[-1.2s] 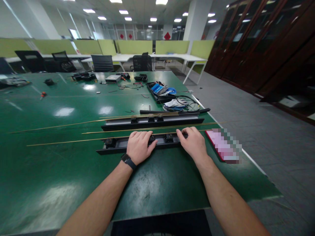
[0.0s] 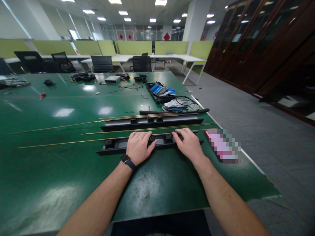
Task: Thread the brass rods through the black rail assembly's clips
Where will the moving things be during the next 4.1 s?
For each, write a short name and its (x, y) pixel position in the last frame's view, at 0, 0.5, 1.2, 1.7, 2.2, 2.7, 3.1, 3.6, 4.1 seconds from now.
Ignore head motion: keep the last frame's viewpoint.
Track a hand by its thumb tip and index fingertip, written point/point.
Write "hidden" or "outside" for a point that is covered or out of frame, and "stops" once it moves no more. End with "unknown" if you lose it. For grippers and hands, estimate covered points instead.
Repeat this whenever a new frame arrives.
long thin brass rod: (116, 138) (116, 138) (112, 139) (110, 139) (109, 139) (109, 139) (108, 138) (106, 139) (105, 139)

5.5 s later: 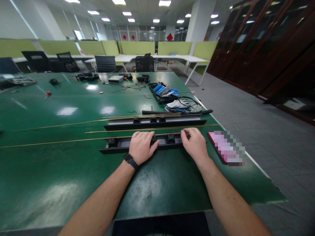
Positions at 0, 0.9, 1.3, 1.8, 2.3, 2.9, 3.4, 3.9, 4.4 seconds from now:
long thin brass rod: (102, 138) (100, 139) (99, 139) (97, 138) (96, 138) (95, 139) (93, 138) stops
right hand: (182, 131)/(182, 131) (180, 132)/(179, 132) (182, 131)/(181, 131) (178, 134)/(175, 132) (180, 133)/(177, 132) (181, 132)/(179, 133) (177, 135)/(172, 131) (177, 134)/(174, 134) (176, 135)/(171, 132)

